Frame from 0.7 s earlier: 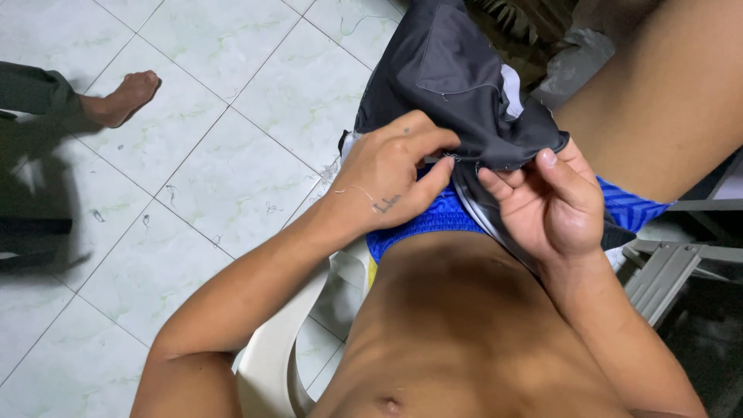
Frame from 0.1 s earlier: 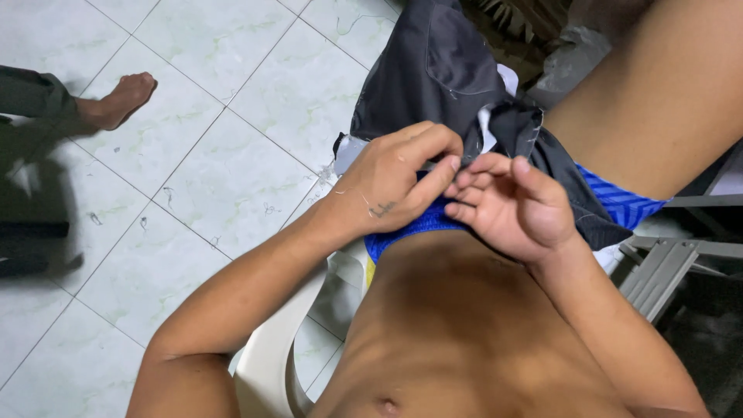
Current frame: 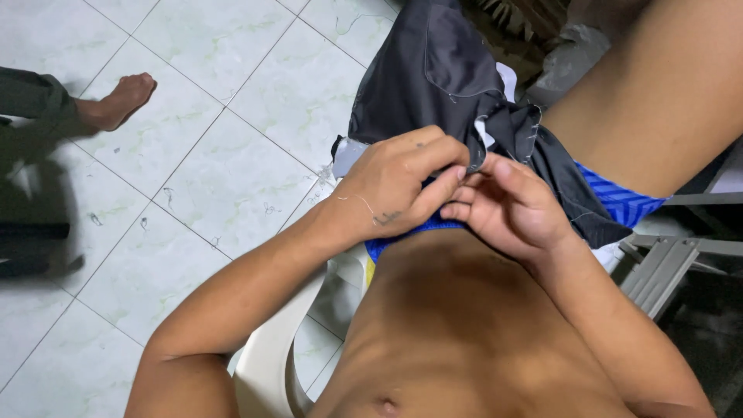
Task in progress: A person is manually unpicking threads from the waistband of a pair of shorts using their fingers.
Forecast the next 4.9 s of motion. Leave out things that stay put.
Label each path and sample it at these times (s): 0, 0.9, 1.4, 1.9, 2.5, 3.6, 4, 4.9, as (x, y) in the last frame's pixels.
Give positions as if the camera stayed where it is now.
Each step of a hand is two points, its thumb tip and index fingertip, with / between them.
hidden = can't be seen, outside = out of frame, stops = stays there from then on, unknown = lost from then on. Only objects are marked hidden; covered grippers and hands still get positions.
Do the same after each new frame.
left hand: (459, 170)/(461, 171) (432, 154)/(417, 164) (466, 175)/(461, 175) (456, 174)/(451, 179) (431, 175)/(416, 183) (456, 168)/(449, 174) (464, 172)/(463, 172) (460, 179)/(456, 178)
right hand: (498, 166)/(461, 167) (507, 171)/(494, 167) (500, 175)/(489, 166) (490, 180)/(480, 172) (485, 178)/(474, 170) (516, 185)/(498, 163) (518, 185)/(500, 164) (526, 186)/(509, 165)

